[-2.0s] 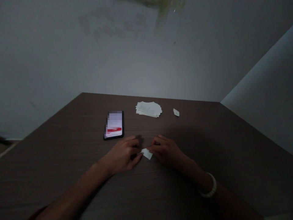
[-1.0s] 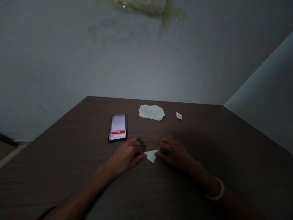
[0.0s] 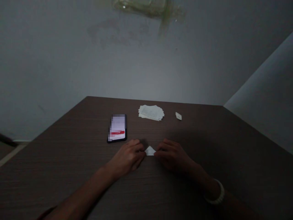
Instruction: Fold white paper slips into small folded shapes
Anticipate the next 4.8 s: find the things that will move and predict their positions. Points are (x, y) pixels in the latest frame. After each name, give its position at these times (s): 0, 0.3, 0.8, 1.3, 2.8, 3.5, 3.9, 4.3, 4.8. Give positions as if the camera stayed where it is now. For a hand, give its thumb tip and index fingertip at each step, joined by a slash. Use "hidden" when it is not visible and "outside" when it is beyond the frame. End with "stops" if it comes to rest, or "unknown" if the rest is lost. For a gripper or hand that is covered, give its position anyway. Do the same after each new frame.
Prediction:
right hand: (159, 154)/(157, 158) (157, 159)/(156, 160) (156, 162)/(154, 160) (156, 155)/(161, 156) (156, 157)/(153, 154) (153, 154)/(151, 153) stops

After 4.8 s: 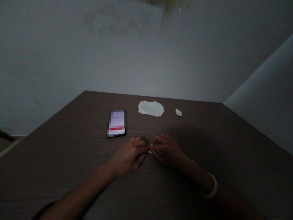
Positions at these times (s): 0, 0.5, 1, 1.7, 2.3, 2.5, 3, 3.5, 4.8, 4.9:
left hand: (146, 154)/(148, 156) (143, 149)/(145, 155) (143, 154)/(141, 160) (142, 154)/(141, 157) (142, 154)/(140, 158) (142, 154)/(139, 158) (143, 155)/(139, 159) (147, 158)/(145, 149) (144, 155)/(145, 153) (145, 159)/(146, 152)

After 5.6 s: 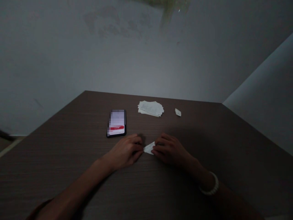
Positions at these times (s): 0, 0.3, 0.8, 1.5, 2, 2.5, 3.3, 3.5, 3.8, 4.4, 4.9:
folded white paper slip: (149, 149) (148, 150) (149, 149) (146, 148) (147, 148) (146, 148) (149, 149) (149, 149) (150, 144) (149, 141) (149, 141)
left hand: (142, 151)/(142, 155) (141, 150)/(142, 154) (142, 148)/(143, 152) (139, 146)/(140, 147) (141, 148)/(141, 148) (140, 146)/(140, 147) (140, 147)/(142, 148) (142, 148)/(143, 148) (142, 144)/(141, 146) (141, 140)/(140, 143) (140, 141)/(141, 142)
right hand: (154, 151)/(155, 152) (153, 153)/(151, 154) (155, 156)/(147, 155) (154, 155)/(144, 153) (155, 156)/(145, 154) (155, 156)/(144, 154) (157, 145)/(156, 144) (157, 146)/(158, 146) (159, 142)/(158, 142) stops

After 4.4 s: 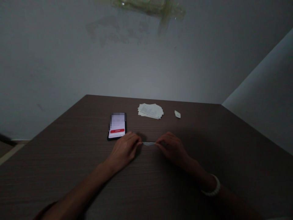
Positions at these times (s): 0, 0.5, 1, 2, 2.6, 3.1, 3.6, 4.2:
left hand: (141, 142)/(140, 145) (140, 143)/(142, 145) (140, 141)/(142, 142) (144, 143)/(145, 142) (144, 144)/(145, 142) stops
right hand: (158, 144)/(157, 145) (158, 144)/(157, 146) (158, 144)/(157, 145) (153, 150)/(153, 150) (153, 149)/(153, 150) (152, 150)/(152, 151) (152, 150)/(150, 146) (152, 149)/(148, 145)

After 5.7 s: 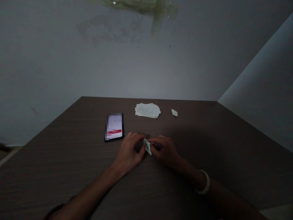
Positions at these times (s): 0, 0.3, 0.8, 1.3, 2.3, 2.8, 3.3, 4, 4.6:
left hand: (144, 145)/(147, 140) (143, 147)/(146, 141) (140, 150)/(146, 150) (140, 151)/(147, 152) (142, 153)/(145, 147) (143, 147)/(146, 147) (144, 146)/(144, 153) (148, 154)/(149, 144) (147, 148)/(148, 151)
right hand: (150, 146)/(146, 143) (151, 146)/(148, 144) (153, 148)/(149, 148) (151, 149)/(150, 145) (151, 148)/(153, 147) (152, 145)/(152, 142) (151, 146)/(149, 143) (151, 144)/(151, 145) (152, 143)/(153, 143)

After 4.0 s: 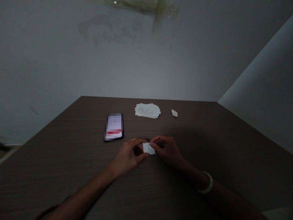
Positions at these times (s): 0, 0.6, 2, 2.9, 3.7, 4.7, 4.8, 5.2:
left hand: (148, 154)/(148, 145) (146, 149)/(147, 151) (144, 153)/(141, 152) (141, 151)/(144, 153) (141, 150)/(143, 151) (143, 151)/(144, 149) stops
right hand: (151, 144)/(151, 145) (152, 143)/(153, 144) (149, 151)/(149, 149) (151, 152)/(146, 154) (154, 160)/(147, 162) (152, 154)/(151, 148) stops

